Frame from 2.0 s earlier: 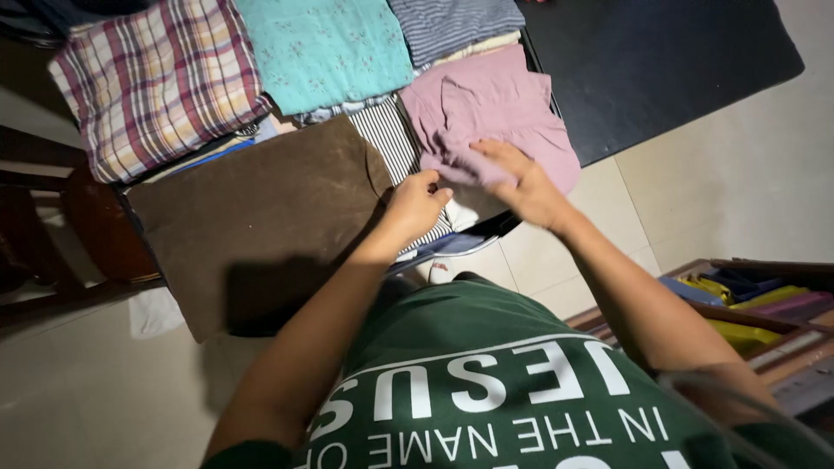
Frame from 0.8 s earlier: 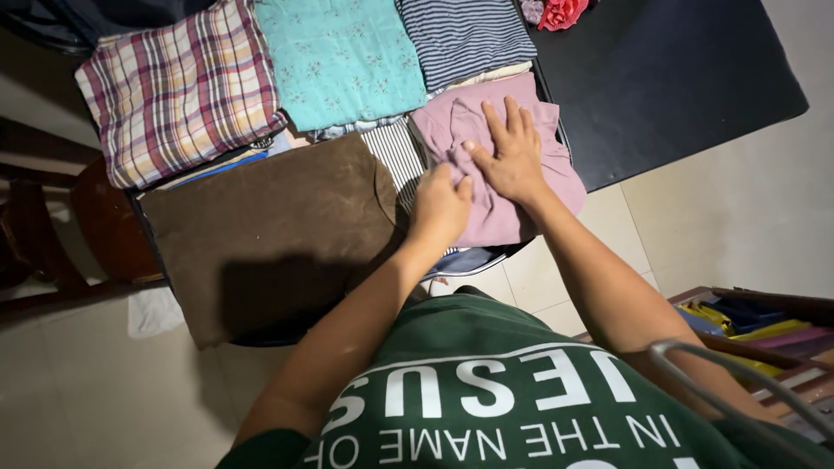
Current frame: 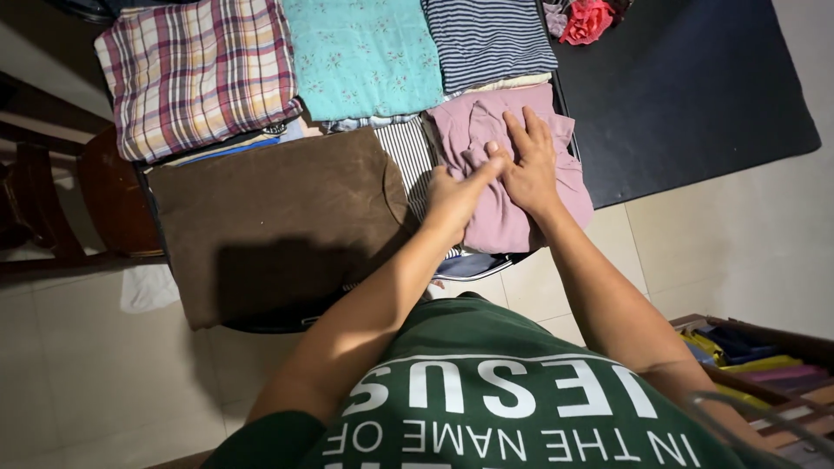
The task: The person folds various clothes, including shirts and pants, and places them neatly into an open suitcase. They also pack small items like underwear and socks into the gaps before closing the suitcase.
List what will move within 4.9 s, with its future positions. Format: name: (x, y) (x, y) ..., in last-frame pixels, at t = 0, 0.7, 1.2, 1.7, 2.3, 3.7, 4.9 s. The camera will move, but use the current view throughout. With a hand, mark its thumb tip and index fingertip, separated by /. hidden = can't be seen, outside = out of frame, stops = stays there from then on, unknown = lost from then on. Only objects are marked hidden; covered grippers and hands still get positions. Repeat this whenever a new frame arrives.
pink folded garment: (508, 167) (468, 177) (467, 179) (474, 179) (478, 179) (462, 162) (480, 219)
left hand: (495, 165)/(451, 165) (433, 185)/(429, 166) (407, 160)/(403, 165) (469, 179)/(465, 138) (439, 149)/(430, 141) (482, 188)/(459, 143) (497, 241)/(473, 174)
right hand: (490, 147)/(506, 114) (429, 169)/(434, 134) (520, 133)/(533, 125) (509, 95)/(518, 96) (538, 126)/(544, 129) (463, 126)/(471, 82) (478, 170)/(490, 135)

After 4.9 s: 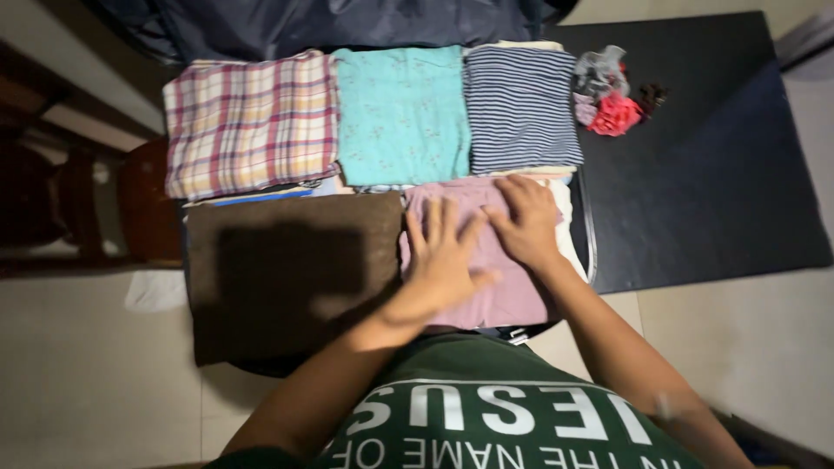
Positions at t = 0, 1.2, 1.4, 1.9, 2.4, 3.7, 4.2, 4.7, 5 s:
pink folded garment: (482, 254) (464, 267) (467, 266) (468, 271) (476, 276) (512, 275) (531, 300) stops
navy and white striped garment: (521, 109) (521, 109) (521, 109) (521, 109) (521, 109) (521, 109) (518, 94) (437, 250) (433, 257)
left hand: (496, 277)/(480, 212) (529, 352)/(526, 287) (519, 332)/(523, 292) (506, 316)/(511, 289) (531, 333)/(523, 292) (543, 298)/(510, 237) (544, 275)/(514, 226) (358, 308)/(394, 269) (400, 298)/(396, 276)
right hand: (484, 209)/(498, 179) (548, 193)/(549, 188) (534, 235)/(529, 245) (494, 230)/(489, 209) (514, 239)/(514, 211) (512, 214)/(510, 191) (535, 135)/(534, 123) (450, 341)/(429, 314) (457, 249)/(457, 222)

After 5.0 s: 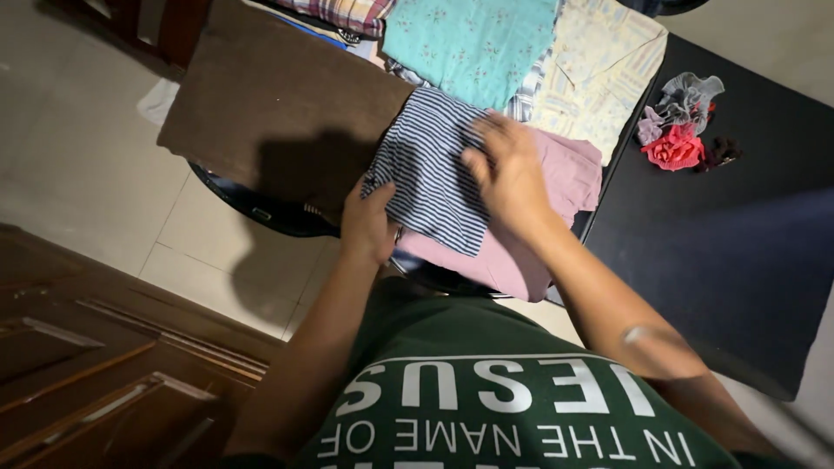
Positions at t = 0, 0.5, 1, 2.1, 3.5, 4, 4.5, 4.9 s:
navy and white striped garment: (437, 169) (419, 185) (418, 178) (437, 175) (469, 170) stops
turquoise floral garment: (469, 50) (469, 50) (469, 50) (469, 50) (479, 5) outside (587, 26) outside
blue and white plaid garment: (529, 94) (529, 94) (529, 94) (529, 94) (523, 89) (524, 99) (609, 147) (551, 73)
left hand: (389, 188)/(393, 168) (379, 206)/(370, 198) (393, 236)/(393, 230) (460, 231)/(413, 167) (393, 50)/(392, 62) (402, 27)/(410, 45) (502, 76)/(499, 87) (462, 15)/(456, 43)
right hand: (467, 156)/(479, 127) (463, 141)/(479, 134) (448, 132)/(453, 126) (403, 174)/(392, 121) (511, 50)/(526, 50) (507, 52)/(517, 34) (603, 93)/(608, 78) (573, 2)/outside

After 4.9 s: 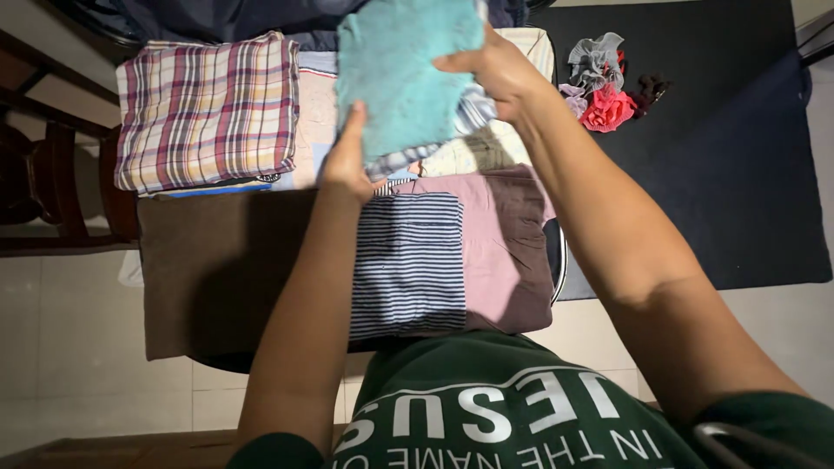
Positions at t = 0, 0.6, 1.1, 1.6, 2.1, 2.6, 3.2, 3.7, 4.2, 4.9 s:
turquoise floral garment: (407, 72) (428, 96) (456, 40) (366, 4) (343, 23) (304, 16) (389, 51) (441, 108) (434, 108) (435, 103)
blue and white plaid garment: (450, 128) (438, 177) (488, 92) (417, 41) (401, 69) (377, 58) (539, 100) (529, 165) (441, 191) (446, 188)
cream patterned garment: (502, 111) (502, 111) (484, 135) (503, 91) (484, 79) (443, 94) (417, 173) stops
left hand: (356, 107)/(366, 122) (375, 106)/(385, 112) (397, 28)/(419, 27) outside (275, 9)/outside (228, 6)/outside (321, 71)/(357, 47) (380, 118)/(400, 113) (365, 119)/(395, 111) (383, 173)/(364, 191)
right hand: (440, 64)/(433, 27) (485, 105)/(489, 72) (483, 88)/(470, 83) (453, 144)/(461, 119) (428, 126)/(423, 105) (371, 135)/(381, 120) (417, 78)/(403, 73) (490, 100)/(492, 77) (491, 133)/(514, 124) (487, 139)/(507, 116)

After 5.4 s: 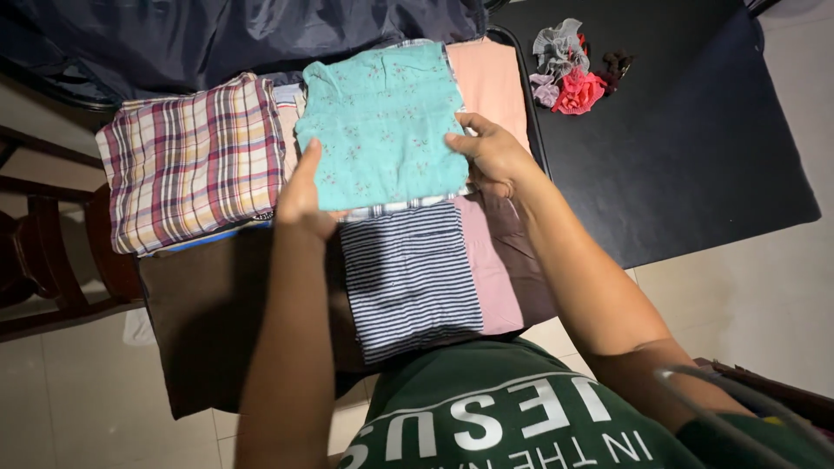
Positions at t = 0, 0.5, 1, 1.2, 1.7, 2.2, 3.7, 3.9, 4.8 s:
turquoise floral garment: (383, 126) (336, 110) (235, 105) (305, 99) (345, 133) (341, 134) (312, 142) stops
blue and white plaid garment: (397, 206) (429, 109) (413, 109) (471, 101) (479, 112) (561, 81) (450, 112) (451, 114) (444, 120)
left hand: (313, 144)/(336, 147) (300, 103)/(296, 69) (221, 112)/(198, 53) (273, 126)/(268, 93) (306, 163)/(292, 134) (325, 147)/(277, 106) (464, 153)/(436, 105) (433, 137)/(396, 103) (370, 149)/(336, 117)
right hand: (450, 140)/(449, 125) (441, 114)/(460, 117) (452, 97)/(448, 71) (510, 101)/(510, 73) (515, 113)/(512, 88) (604, 70)/(611, 27) (492, 114)/(500, 93) (495, 111)/(501, 96) (402, 130)/(429, 71)

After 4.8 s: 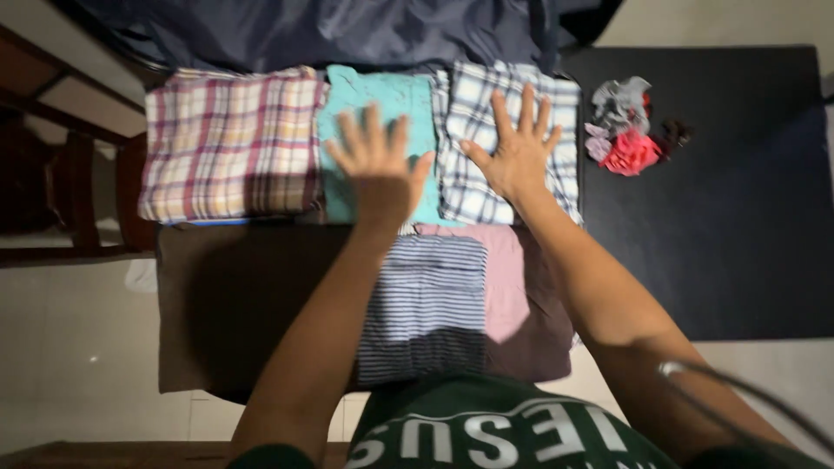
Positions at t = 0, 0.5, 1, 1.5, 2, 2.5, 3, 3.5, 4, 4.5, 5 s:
red and cream plaid garment: (232, 146) (232, 146) (232, 146) (232, 146) (244, 138) (245, 135) (249, 142) (318, 143) (356, 145) (382, 153) (278, 119)
left hand: (428, 158)/(402, 122) (427, 189)/(400, 145) (409, 196)/(373, 149) (299, 201)/(302, 195) (248, 186)/(269, 189) (230, 176)/(246, 170) (227, 179)/(240, 165) (259, 193)/(247, 174) (294, 185)/(272, 162) (314, 175)/(305, 158) (197, 149)/(191, 137)
right hand: (462, 145)/(498, 93) (385, 141)/(379, 103) (352, 144)/(347, 103) (338, 133)/(334, 107) (271, 83)/(276, 67) (301, 104)/(305, 63) (304, 102)/(291, 120) (359, 142)/(364, 99) (409, 138)/(416, 108) (428, 144)/(431, 126) (345, 102)/(355, 67)

